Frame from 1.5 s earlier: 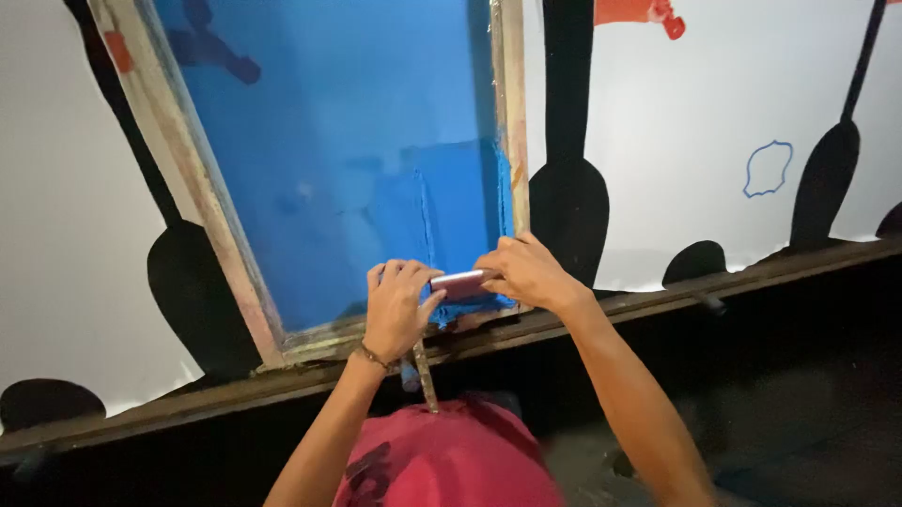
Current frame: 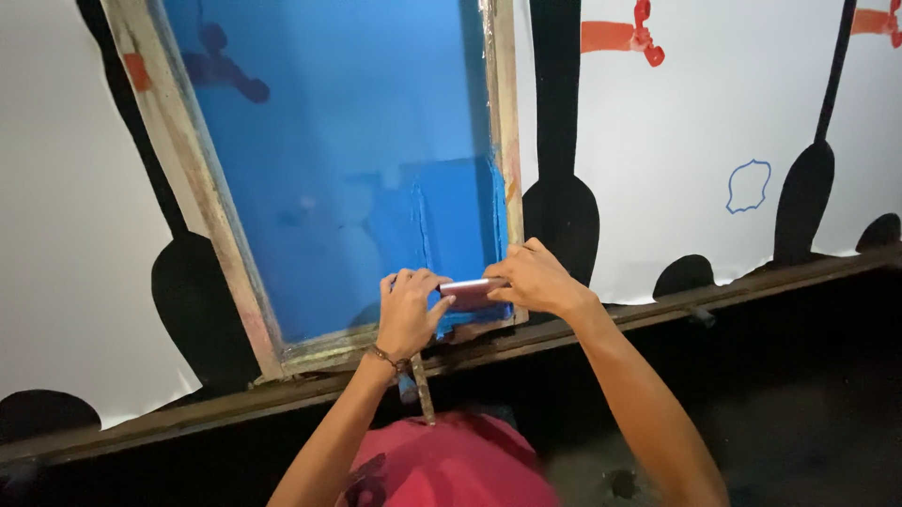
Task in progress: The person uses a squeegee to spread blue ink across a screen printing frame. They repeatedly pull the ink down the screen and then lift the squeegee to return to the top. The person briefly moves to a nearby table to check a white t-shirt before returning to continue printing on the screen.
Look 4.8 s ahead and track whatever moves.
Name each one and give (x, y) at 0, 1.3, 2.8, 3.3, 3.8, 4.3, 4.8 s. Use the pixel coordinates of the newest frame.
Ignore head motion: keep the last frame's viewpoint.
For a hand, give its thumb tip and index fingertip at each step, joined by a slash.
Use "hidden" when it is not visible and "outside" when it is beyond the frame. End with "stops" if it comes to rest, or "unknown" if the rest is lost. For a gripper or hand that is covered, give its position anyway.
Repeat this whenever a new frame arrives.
metal squeegee with orange blade: (471, 293) (470, 306) (466, 211) (468, 272) (473, 318) (476, 335) (477, 323)
left hand: (452, 300)/(448, 287) (435, 336)/(456, 317) (438, 244)/(444, 225) (443, 306)/(451, 286) (445, 353)/(458, 329) (447, 364)/(461, 342) (462, 334)/(465, 315)
right hand: (490, 298)/(499, 289) (503, 312)/(486, 308) (489, 211)/(486, 209) (485, 280)/(485, 273) (504, 322)/(491, 317) (504, 341)/(494, 334) (503, 323)/(498, 313)

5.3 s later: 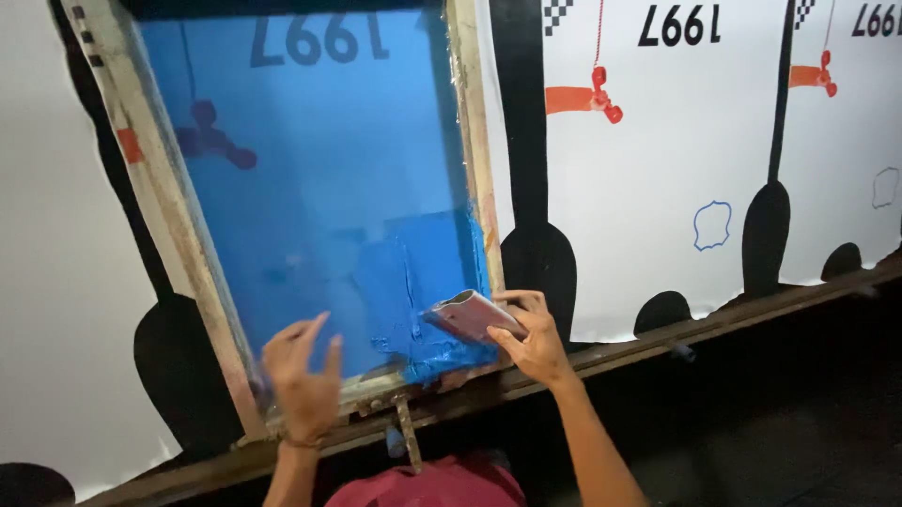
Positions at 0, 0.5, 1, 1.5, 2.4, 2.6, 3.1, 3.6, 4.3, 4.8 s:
metal squeegee with orange blade: (474, 317) (472, 308) (469, 314) (466, 314) (458, 320) (453, 326) (422, 337) (408, 339) (386, 342) (378, 336)
wooden printing frame with blue screen: (324, 199) (311, 189) (309, 186) (300, 190) (307, 193) (291, 193) (259, 201) (239, 206) (233, 213) (230, 214)
left hand: (338, 337)/(324, 315) (248, 359)/(211, 350) (248, 357)/(210, 349) (247, 360)/(207, 346) (219, 381)/(189, 354) (206, 384)/(178, 358) (174, 390)/(158, 376) (163, 393)/(120, 365) (143, 402)/(115, 368) (143, 388)/(134, 398)
right hand: (489, 329)/(486, 307) (489, 313)/(502, 279) (488, 318)/(481, 299) (485, 316)/(495, 285) (468, 320)/(468, 326) (457, 324)/(470, 321) (437, 340)/(433, 324) (423, 341)/(422, 318) (399, 338)/(398, 331) (389, 329)/(392, 328)

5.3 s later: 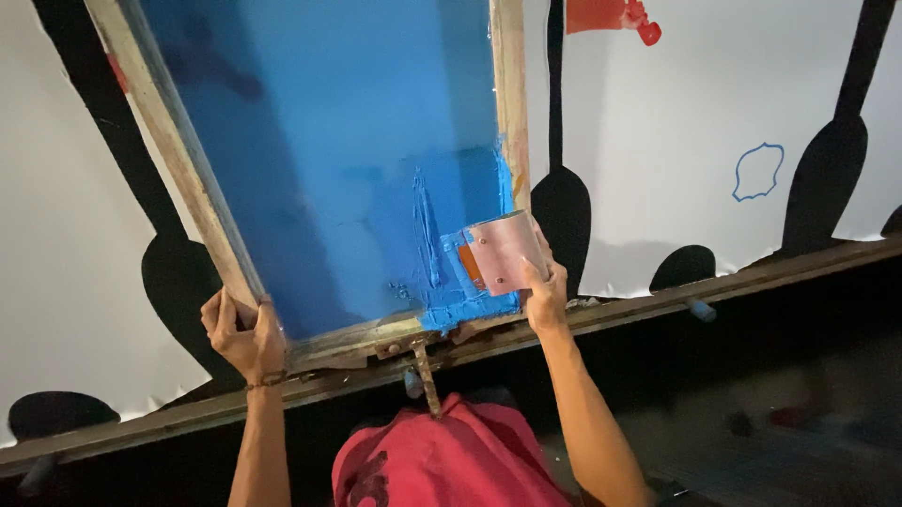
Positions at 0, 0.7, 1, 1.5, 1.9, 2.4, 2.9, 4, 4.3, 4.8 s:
metal squeegee with orange blade: (502, 255) (476, 291) (477, 290) (476, 293) (463, 212) (474, 299) (467, 220) (466, 223) (474, 278) (481, 322)
left hand: (262, 306)/(233, 283) (449, 309)/(443, 273) (460, 304)/(456, 285) (455, 297)/(453, 281) (445, 237)/(447, 225) (451, 331)/(461, 310) (446, 255)/(449, 230) (449, 253)/(444, 238) (457, 309)/(462, 289) (460, 355)/(469, 331)
right hand: (512, 261)/(513, 238) (492, 296)/(493, 281) (499, 292)/(495, 283) (493, 296)/(498, 284) (506, 216)/(488, 207) (511, 313)/(493, 300) (507, 226)/(489, 220) (502, 240)/(488, 223) (511, 284)/(494, 275) (509, 337)/(498, 321)

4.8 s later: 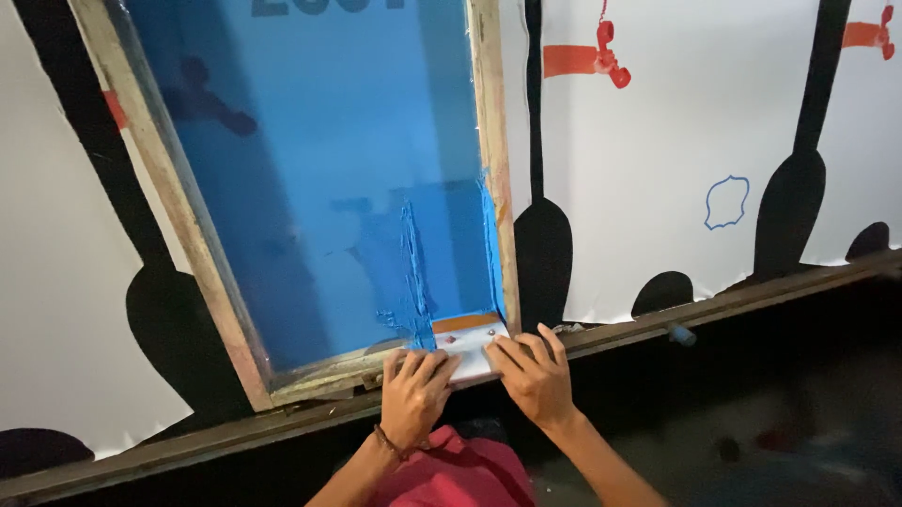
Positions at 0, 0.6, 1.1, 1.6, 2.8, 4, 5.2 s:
metal squeegee with orange blade: (471, 346) (472, 356) (483, 304) (478, 280) (486, 282) (235, 330) (267, 347)
wooden printing frame with blue screen: (330, 166) (330, 166) (330, 166) (325, 157) (343, 158) (37, 181) (62, 203)
left hand: (450, 379)/(458, 355) (458, 379)/(459, 355) (388, 330)/(376, 303) (254, 325)/(204, 309) (261, 332)/(221, 306) outside (1, 402)/outside
right hand: (498, 361)/(487, 345) (502, 365)/(489, 345) (497, 315)/(499, 297) (496, 292)/(505, 259) (487, 280)/(494, 274) (236, 332)/(256, 342) (268, 350)/(283, 346)

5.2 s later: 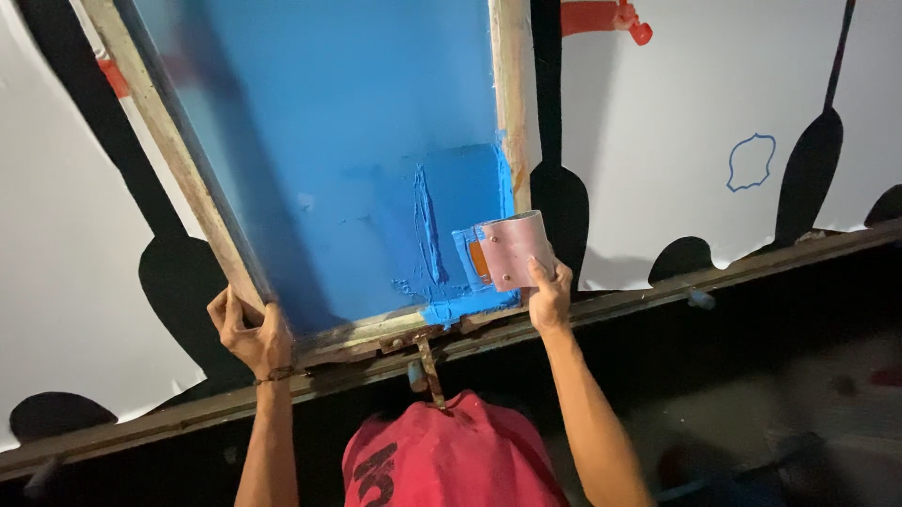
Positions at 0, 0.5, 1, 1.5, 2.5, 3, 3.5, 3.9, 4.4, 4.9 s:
metal squeegee with orange blade: (512, 252) (508, 249) (511, 251) (507, 251) (480, 286) (474, 288) (465, 204) (475, 270) (475, 215) (478, 267)
left hand: (266, 308)/(230, 277) (271, 307)/(234, 274) (269, 310)/(239, 276) (270, 303)/(235, 279) (458, 302)/(456, 286) (447, 300)/(447, 281) (441, 234)/(447, 222) (452, 304)/(460, 287) (449, 245)/(455, 234) (456, 304)/(464, 287)
right hand: (517, 254)/(522, 253) (515, 248)/(518, 244) (520, 251)/(520, 248) (525, 258)/(521, 245) (495, 293)/(502, 283) (487, 294)/(499, 283) (511, 216)/(487, 202) (512, 284)/(492, 269) (513, 220)/(492, 210) (514, 283)/(496, 266)

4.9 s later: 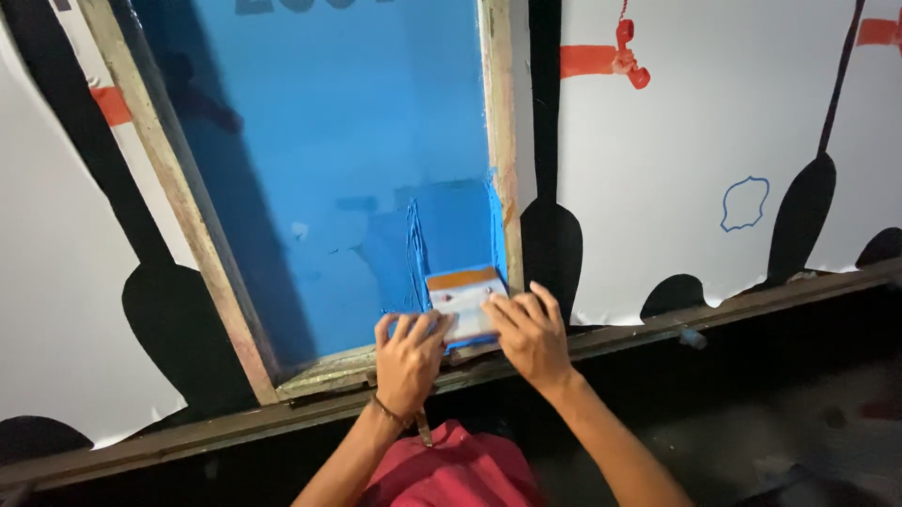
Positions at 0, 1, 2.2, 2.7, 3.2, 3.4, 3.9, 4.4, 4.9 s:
metal squeegee with orange blade: (467, 303) (462, 271) (470, 359) (482, 312) (488, 302) (477, 303) (476, 311) (483, 303) (492, 283)
left hand: (443, 339)/(452, 322) (438, 305)/(445, 290) (452, 382)/(458, 358) (368, 339)/(360, 313) (261, 334)/(219, 320) (263, 335)/(222, 319) (263, 336)/(223, 320) (265, 337)/(225, 314) (250, 347)/(209, 312)
right hand: (503, 320)/(485, 302) (501, 287)/(481, 273) (504, 372)/(489, 353) (497, 326)/(497, 307) (506, 312)/(505, 287) (485, 303)/(492, 323) (486, 305)/(489, 320) (489, 299)/(492, 305) (493, 286)/(509, 274)

